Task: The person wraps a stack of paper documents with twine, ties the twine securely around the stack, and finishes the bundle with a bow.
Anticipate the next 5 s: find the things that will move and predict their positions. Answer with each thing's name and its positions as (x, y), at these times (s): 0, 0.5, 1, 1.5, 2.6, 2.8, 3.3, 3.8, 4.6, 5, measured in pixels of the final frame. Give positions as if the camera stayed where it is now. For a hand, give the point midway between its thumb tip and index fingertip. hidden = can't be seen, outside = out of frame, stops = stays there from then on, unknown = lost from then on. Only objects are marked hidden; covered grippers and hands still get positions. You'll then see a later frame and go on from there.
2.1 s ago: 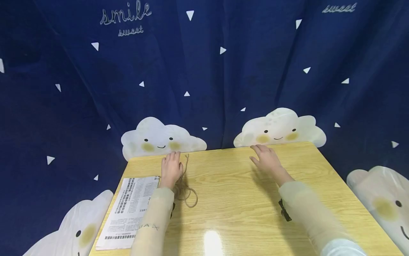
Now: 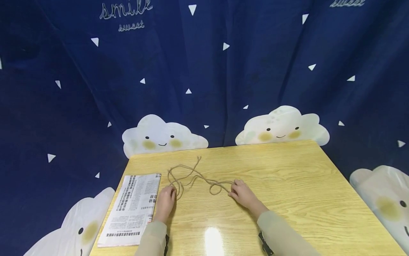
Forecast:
brown twine: (197, 178) (214, 179) (222, 185) (226, 188) (224, 188) (224, 185) (235, 175) (238, 180) (236, 179) (237, 176)
left hand: (177, 190) (174, 189) (163, 185) (156, 185) (200, 188) (191, 184) (179, 184) (183, 183) (184, 189) (181, 187)
right hand: (232, 195) (266, 185) (294, 186) (301, 188) (233, 196) (248, 191) (301, 187) (301, 184) (287, 188) unknown

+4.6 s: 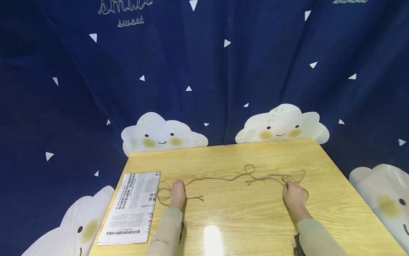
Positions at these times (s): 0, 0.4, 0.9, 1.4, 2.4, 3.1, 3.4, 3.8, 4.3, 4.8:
brown twine: (236, 177) (238, 174) (238, 174) (239, 183) (240, 187) (238, 186) (238, 183) (238, 181) (238, 181) (238, 186)
left hand: (185, 187) (181, 186) (203, 180) (201, 191) (200, 199) (190, 189) (183, 186) (184, 187) (185, 190) (190, 184)

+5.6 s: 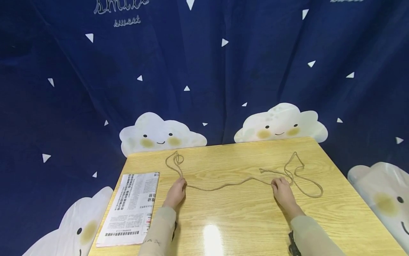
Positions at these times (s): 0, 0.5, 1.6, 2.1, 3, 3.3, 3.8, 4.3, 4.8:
stack of folded newspapers: (130, 208) (130, 208) (130, 208) (130, 208) (130, 208) (131, 207) (131, 206) (138, 204) (143, 206)
left hand: (188, 186) (201, 189) (189, 192) (174, 186) (106, 220) (105, 225) (110, 228) (118, 228) (125, 231)
right hand: (273, 184) (272, 186) (278, 186) (269, 185) (192, 208) (178, 212) (166, 216) (166, 217) (167, 219)

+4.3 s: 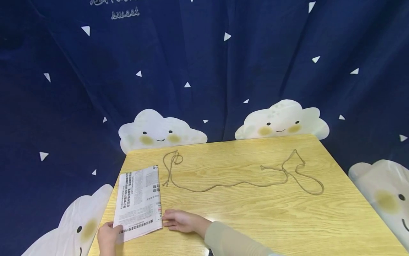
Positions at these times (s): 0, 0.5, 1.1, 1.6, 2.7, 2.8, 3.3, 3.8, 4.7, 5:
stack of folded newspapers: (139, 202) (144, 204) (148, 200) (169, 185) (227, 183) (229, 183) (235, 186) stops
left hand: (119, 227) (126, 229) (135, 224) (155, 206) (210, 197) (212, 198) (218, 200) (218, 201) (216, 196) (215, 195)
right hand: (167, 215) (168, 218) (173, 213) (195, 202) (253, 207) (254, 207) (261, 211) (262, 212) (258, 196) (254, 193)

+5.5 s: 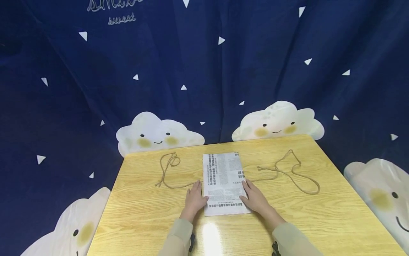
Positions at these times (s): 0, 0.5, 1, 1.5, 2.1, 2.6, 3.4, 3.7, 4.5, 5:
brown twine: (254, 180) (254, 180) (254, 180) (254, 180) (252, 174) (252, 172) (228, 173) (222, 174) (213, 173) (214, 173)
left hand: (206, 190) (200, 187) (201, 187) (171, 183) (179, 182) (208, 159) (225, 181) (206, 180) (203, 187) (202, 195)

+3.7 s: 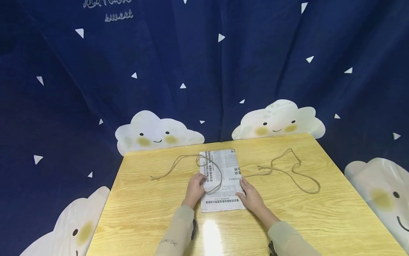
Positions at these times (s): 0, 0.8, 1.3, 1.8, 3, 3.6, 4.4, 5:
brown twine: (222, 177) (211, 175) (212, 175) (210, 175) (227, 177) (224, 179) (233, 172) (253, 164)
left hand: (206, 179) (203, 186) (201, 195) (203, 196) (215, 183) (209, 184) stops

